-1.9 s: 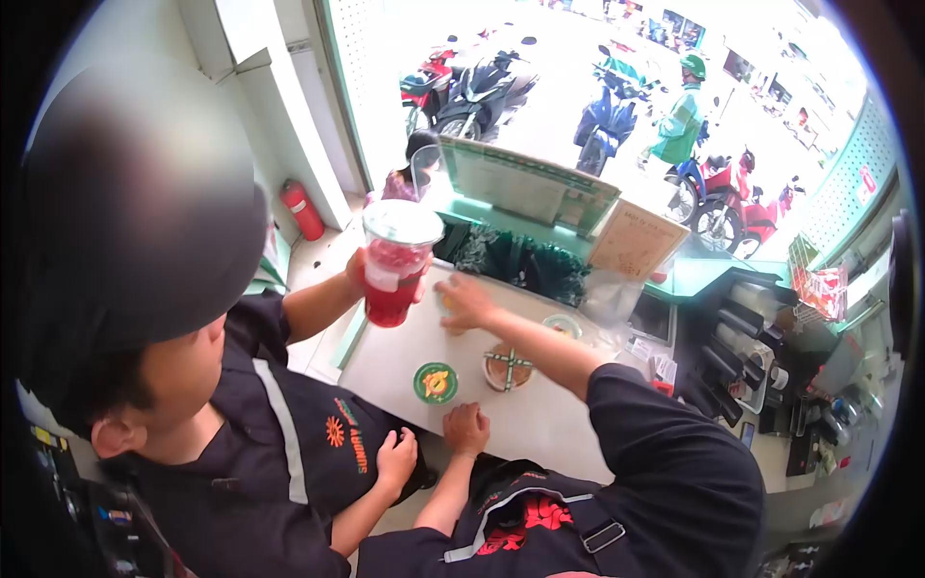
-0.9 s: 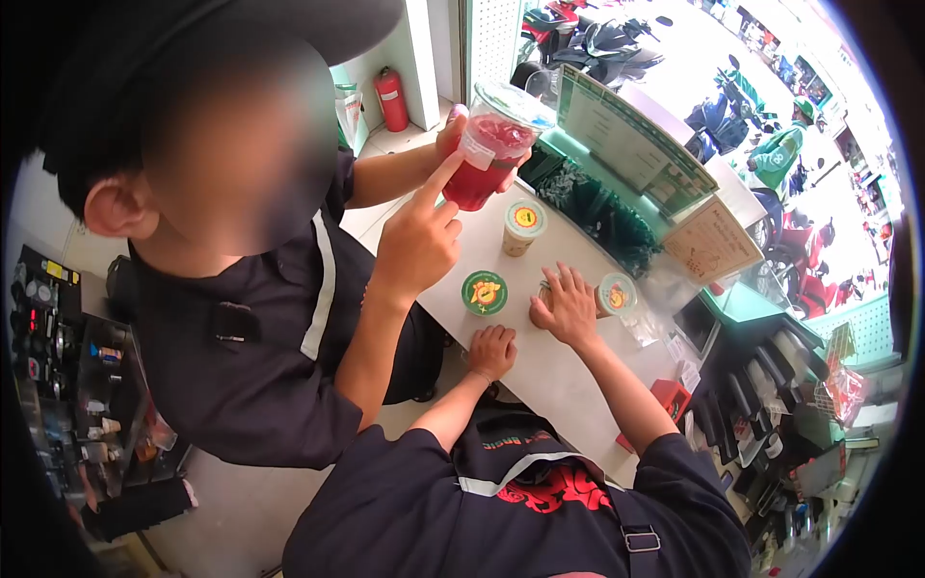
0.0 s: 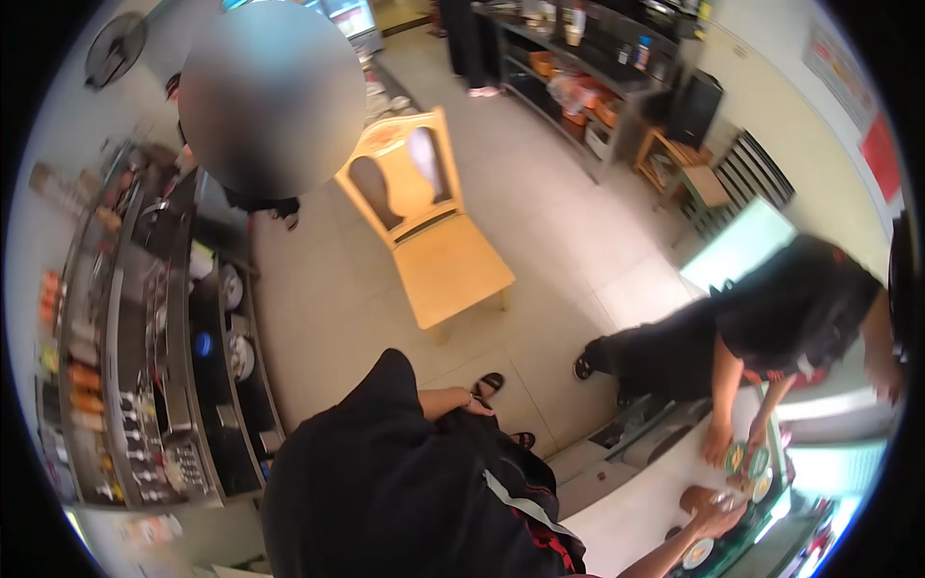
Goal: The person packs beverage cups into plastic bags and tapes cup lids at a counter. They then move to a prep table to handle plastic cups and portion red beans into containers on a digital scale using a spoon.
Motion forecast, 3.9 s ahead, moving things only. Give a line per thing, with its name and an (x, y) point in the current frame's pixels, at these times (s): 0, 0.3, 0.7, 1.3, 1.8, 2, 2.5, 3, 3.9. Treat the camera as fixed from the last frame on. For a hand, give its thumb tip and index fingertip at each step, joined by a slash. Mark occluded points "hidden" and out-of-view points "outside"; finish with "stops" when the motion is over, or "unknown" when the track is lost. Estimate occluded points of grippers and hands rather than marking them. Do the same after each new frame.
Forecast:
clear plastic cup with white label: hidden hidden hidden (311, 65) (318, 60) (325, 63) (329, 56) (334, 59) (315, 46)
left hand: (498, 418)/(491, 421) (404, 412)/(404, 415) (300, 348)/(304, 355) (273, 291)/(275, 302) (260, 182)/(263, 185) (270, 145)/(274, 147) (312, 79)/(316, 76) (332, 76)/(338, 66) (313, 61)/(329, 54)
right hand: (736, 496)/(747, 499) (596, 425)/(599, 422) (377, 353)/(384, 357) (293, 222)/(301, 222) (315, 64)/(316, 61) (317, 60)/(318, 56) (249, 51)/(248, 51) (317, 66)/(322, 62) (322, 47)/(339, 44)

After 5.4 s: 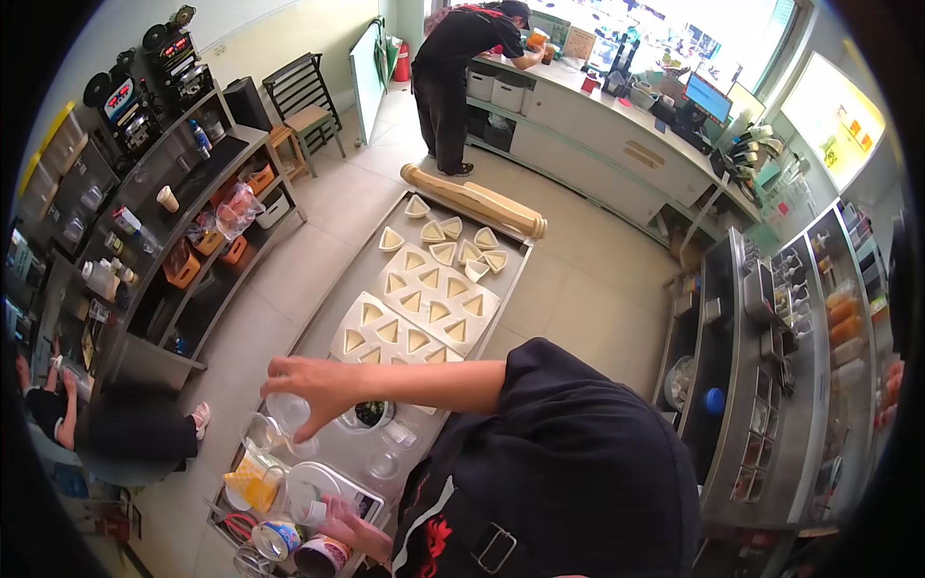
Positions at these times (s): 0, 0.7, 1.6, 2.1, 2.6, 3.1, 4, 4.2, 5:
clear plastic cup with white label: (309, 499) (291, 503) (260, 525) (278, 532) (283, 536) (288, 554) (310, 526) (315, 537) (300, 528)
clear plastic cup with green logo: (289, 412) hidden (291, 465) (269, 417) (278, 420) (302, 450) (292, 469) (292, 469) hidden
clear plastic cup with green logo: hidden hidden hidden (313, 486) (317, 484) (316, 490) (343, 465) (340, 466) (308, 437)
left hand: (338, 509)/(307, 508) (302, 509)/(279, 533) (290, 526)/(275, 538) (302, 539)/(294, 552) (312, 541)/(302, 552) (319, 552)/(307, 569) (363, 499)/(328, 509) (357, 497)/(319, 504) (344, 492)/(304, 520)
right hand: (304, 439)/(266, 395) (321, 463)/(276, 423) (300, 466)/(263, 442) (254, 390)/(239, 377) (264, 405)/(240, 382) (324, 457)/(282, 454) (350, 492)/(287, 477) (343, 485)/(275, 479) (316, 461)/(268, 455)

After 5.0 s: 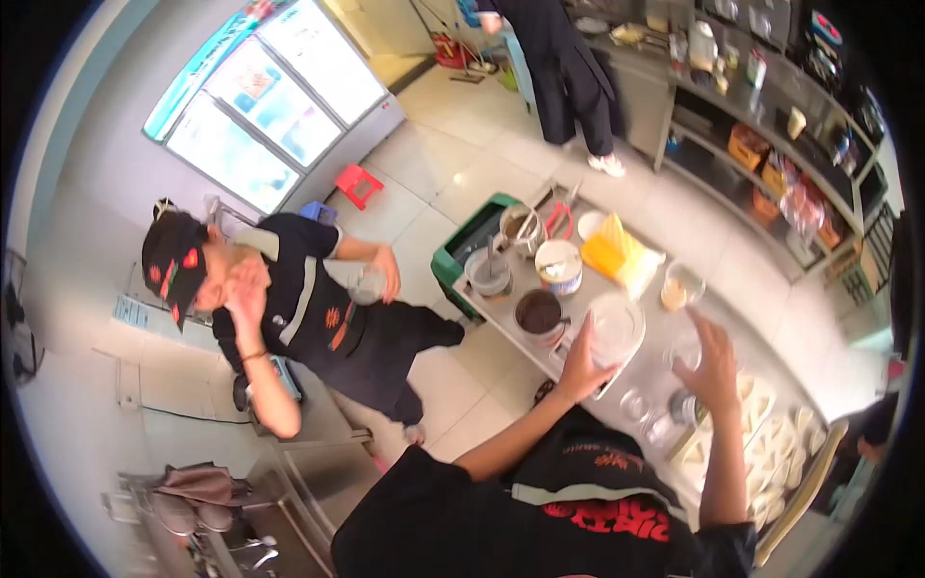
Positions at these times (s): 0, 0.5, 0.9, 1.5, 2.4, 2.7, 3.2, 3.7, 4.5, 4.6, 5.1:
small clear container with labeled lid: (647, 416) (647, 416) (647, 416) (648, 412) (651, 429) (623, 428) (628, 425) (637, 421) (637, 419) stops
left hand: (618, 366)/(586, 312) (599, 348)/(582, 317) (591, 382)/(576, 352) (617, 421)/(650, 403) (622, 436)/(652, 414) (621, 426)/(632, 432) (624, 400)/(637, 424) (633, 400)/(655, 412) (641, 408)/(653, 394) (644, 413)/(654, 397) (642, 397)/(643, 384)
right hand: (679, 363)/(690, 310) (675, 356)/(703, 304) (765, 410)/(787, 389) (748, 419)/(760, 401) (672, 469)/(679, 458) (654, 455)/(677, 436) (652, 450)/(666, 435) (638, 456)/(641, 444) (662, 441)/(671, 428) (662, 440)/(670, 427) (644, 426)/(649, 411)

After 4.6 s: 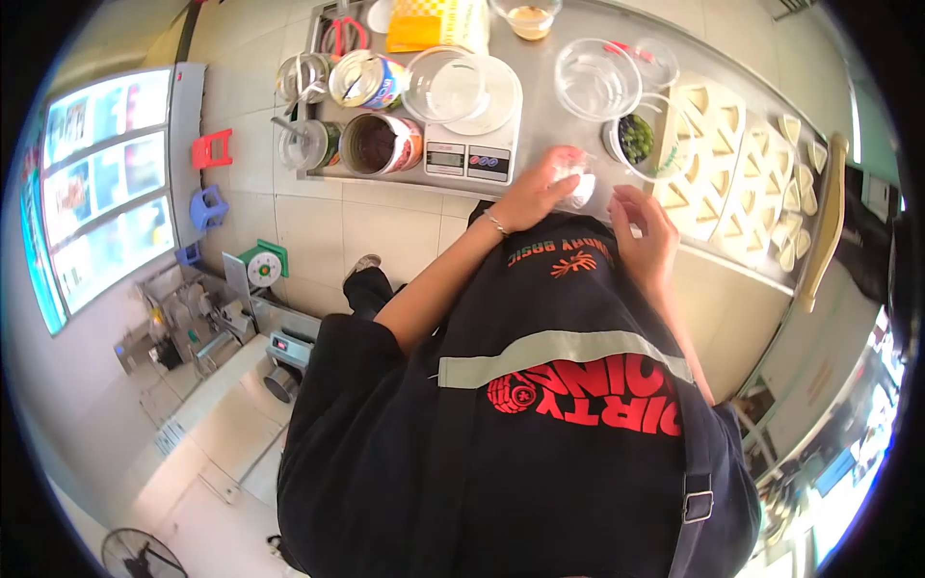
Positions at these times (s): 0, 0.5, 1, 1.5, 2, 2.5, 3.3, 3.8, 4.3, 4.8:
open can of red beans: (379, 144) (379, 144) (379, 144) (378, 146) (376, 146) (378, 158) (361, 177) (372, 160) (368, 139) (373, 133)
long metal spoon: hidden (392, 139) (392, 139) (392, 139) (392, 139) (392, 139) (402, 190) (414, 182) (443, 146) (480, 102)
left hand: (575, 180)/(580, 153) (562, 161)/(555, 143) (430, 208)/(432, 206) (388, 176)/(349, 142) (399, 172)/(352, 128) (400, 180)/(360, 134) (385, 201)/(330, 145) (394, 194)/(342, 132) (394, 175)/(342, 115) (402, 168)/(353, 109)
right hand: (617, 206)/(619, 186) (581, 198)/(577, 177) (500, 195)/(497, 172) (477, 191)/(481, 167) (452, 120)/(450, 103) (430, 121)/(423, 103) (374, 211)/(358, 199) (423, 195)/(413, 192) (468, 154)/(449, 155) (527, 123)/(500, 120)

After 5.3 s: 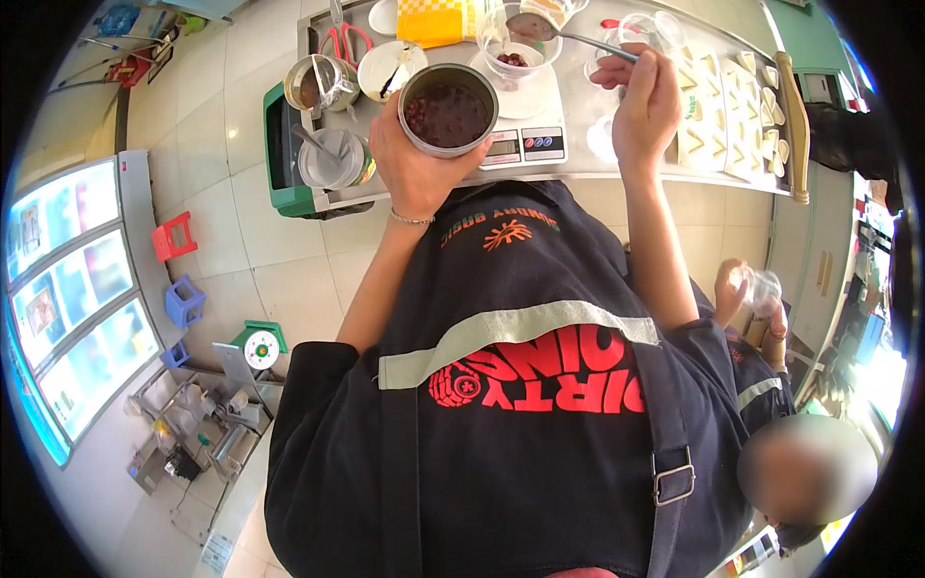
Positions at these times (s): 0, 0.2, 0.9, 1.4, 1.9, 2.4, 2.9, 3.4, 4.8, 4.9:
clear plastic cup with white label: (517, 49) (517, 49) (517, 49) (517, 49) (517, 49) (517, 49) (517, 49) outside (600, 9) (600, 9)
small clear container with labeled lid: (603, 140) (603, 140) (603, 140) (603, 140) (603, 140) (603, 140) (603, 140) (603, 140) (589, 97) (533, 76)
open can of red beans: (448, 111) (446, 110) (453, 124) (456, 107) (446, 122) (427, 142) stops
long metal spoon: (578, 39) (583, 38) (515, 135) (532, 93) (569, 47) (537, 94) (459, 148) (454, 145) (465, 142) (465, 142)
left hand: (487, 140)/(410, 88) (486, 139)/(407, 87) (485, 157)/(422, 97) (491, 141)/(420, 82) (484, 151)/(416, 98) (464, 164)/(407, 122) (460, 204)/(428, 147) (515, 9)/outside (448, 198)/(428, 203) (446, 213)/(430, 220)
right hand: (644, 54)/(621, 48) (666, 56)/(634, 50) (574, 115)/(546, 124) (613, 84)/(583, 89) (631, 60)/(611, 55) (624, 90)/(590, 88) (483, 154)/(479, 140) (479, 161)/(474, 149) (569, 135)/(575, 126) (525, 116)/(529, 100)

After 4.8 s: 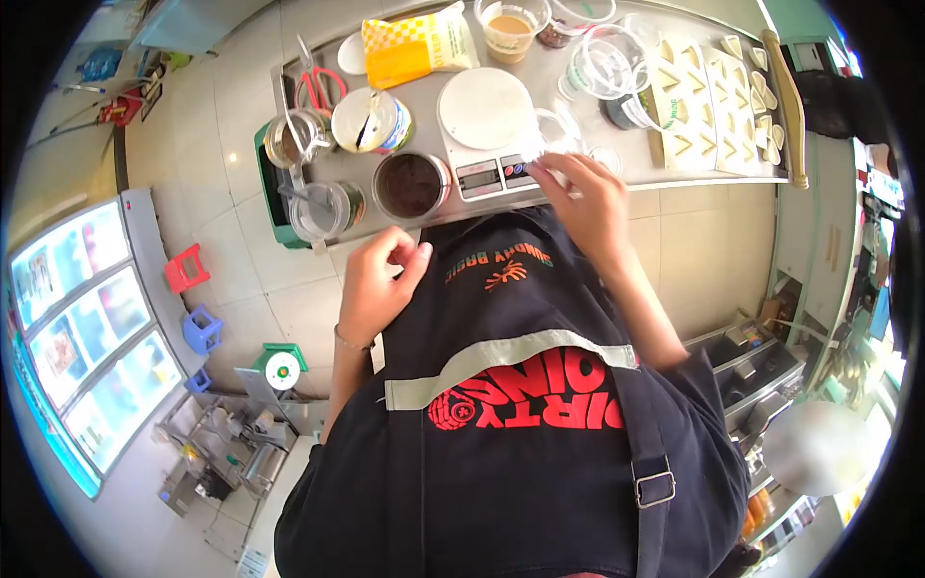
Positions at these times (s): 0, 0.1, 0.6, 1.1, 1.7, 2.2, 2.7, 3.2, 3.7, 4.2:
small clear container with labeled lid: (554, 133) (496, 114) (472, 120) stops
open can of red beans: (410, 185) (410, 185) (410, 185) (408, 186) (416, 196) (434, 174) (435, 162) (431, 158) (413, 169) (420, 164)
long metal spoon: (442, 179) (442, 179) (442, 179) (442, 179) (442, 180) (485, 166) (497, 146) (522, 119) stops
left hand: (426, 250)/(409, 256) (430, 257)/(416, 264) (425, 229)/(402, 221) (444, 210)/(377, 165) (449, 217)/(384, 171) (463, 202)/(397, 147) (467, 189)/(399, 142) (465, 182)/(393, 139) (448, 188)/(377, 152) (452, 187)/(386, 144)
right hand: (537, 173)/(543, 163) (495, 154)/(497, 136) (526, 202)/(529, 169) (511, 202)/(518, 165) (452, 198)/(439, 191) (509, 146)/(498, 157) (543, 122)/(524, 139) (585, 99)/(560, 111) (566, 116)/(550, 115) (597, 114)/(570, 114)

